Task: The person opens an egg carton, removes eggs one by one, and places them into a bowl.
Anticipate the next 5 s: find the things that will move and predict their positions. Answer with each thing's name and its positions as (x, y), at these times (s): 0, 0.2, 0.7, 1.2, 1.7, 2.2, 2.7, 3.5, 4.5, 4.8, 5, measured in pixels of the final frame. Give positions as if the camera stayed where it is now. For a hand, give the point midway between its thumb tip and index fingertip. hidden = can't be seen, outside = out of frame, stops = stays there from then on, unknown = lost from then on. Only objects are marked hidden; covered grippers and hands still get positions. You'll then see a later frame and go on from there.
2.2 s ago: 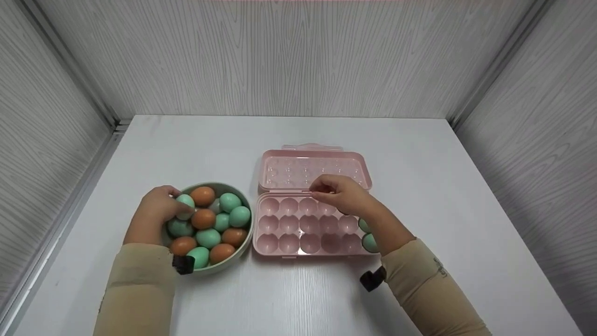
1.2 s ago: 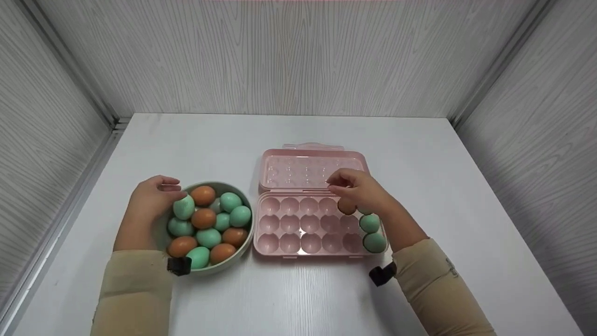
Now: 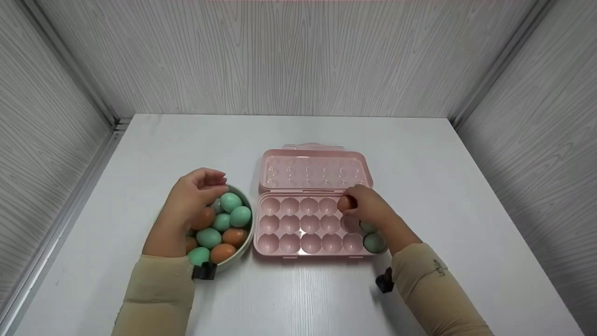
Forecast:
brown egg: (345, 203) (345, 203) (334, 188) (298, 186) (287, 189) (272, 186) (236, 184) (221, 212) (218, 235) stops
left hand: (224, 177) (227, 178) (243, 178) (276, 187) (286, 186) (272, 180) (237, 181) (219, 206) (231, 189) (248, 184) (255, 187)
right hand: (339, 200) (339, 200) (328, 185) (295, 182) (281, 185) (283, 184) (300, 186) (309, 186) (333, 188) (354, 206) (369, 222)

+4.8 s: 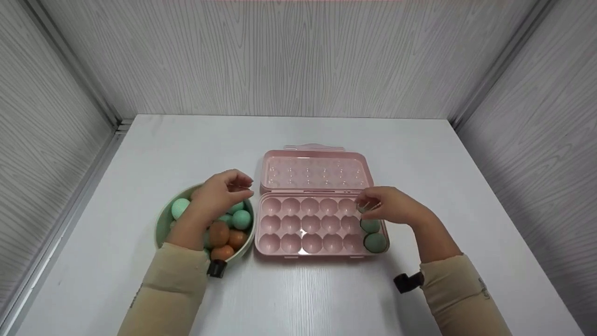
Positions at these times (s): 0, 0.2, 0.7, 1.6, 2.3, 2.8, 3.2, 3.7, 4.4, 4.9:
green egg: (375, 243) (375, 243) (373, 242) (369, 225) (322, 200) (295, 200) (289, 199) (277, 197) (231, 187) (224, 212)
left hand: (249, 184) (256, 187) (256, 188) (255, 189) (277, 197) (290, 194) (290, 194) (279, 192) (233, 182) (222, 194)
right hand: (355, 207) (369, 222) (371, 237) (365, 221) (317, 197) (291, 197) (285, 196) (287, 191) (295, 195) (299, 201)

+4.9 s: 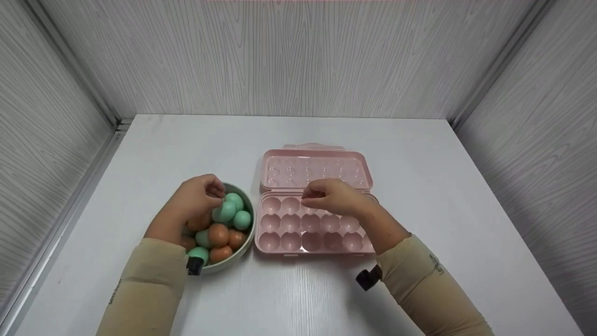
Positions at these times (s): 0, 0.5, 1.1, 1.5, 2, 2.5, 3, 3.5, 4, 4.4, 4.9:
green egg: (367, 222) (367, 222) (367, 222) (367, 222) (367, 222) (368, 221) (356, 201) (311, 196) (296, 194) (276, 188) (239, 176)
left hand: (221, 193) (221, 195) (244, 186) (255, 189) (263, 194) (264, 194) (273, 194) (293, 194) (297, 191) (280, 185) (242, 172)
right hand: (298, 200) (306, 197) (345, 192) (364, 205) (362, 217) (362, 217) (350, 197) (306, 191) (293, 189) (292, 184) (308, 185)

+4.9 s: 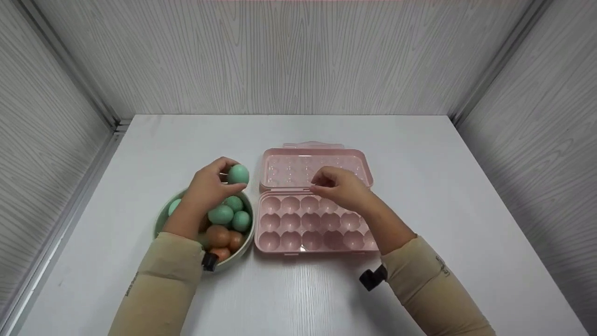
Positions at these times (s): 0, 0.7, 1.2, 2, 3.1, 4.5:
green egg: (238, 175) (217, 187) (221, 190) stops
green egg: (365, 202) (365, 202) (365, 202) (365, 202) (365, 202) (352, 188)
left hand: (241, 172) (221, 181) (223, 185) (219, 187) (234, 174) (270, 189)
right hand: (308, 184) (319, 184) (321, 184) (321, 184) (354, 181) (347, 183)

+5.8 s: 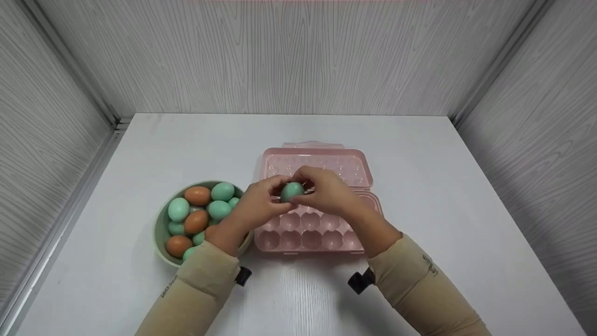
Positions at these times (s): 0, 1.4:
green egg: (292, 192) (183, 206)
left hand: (294, 188) (188, 202)
right hand: (288, 188) (309, 184)

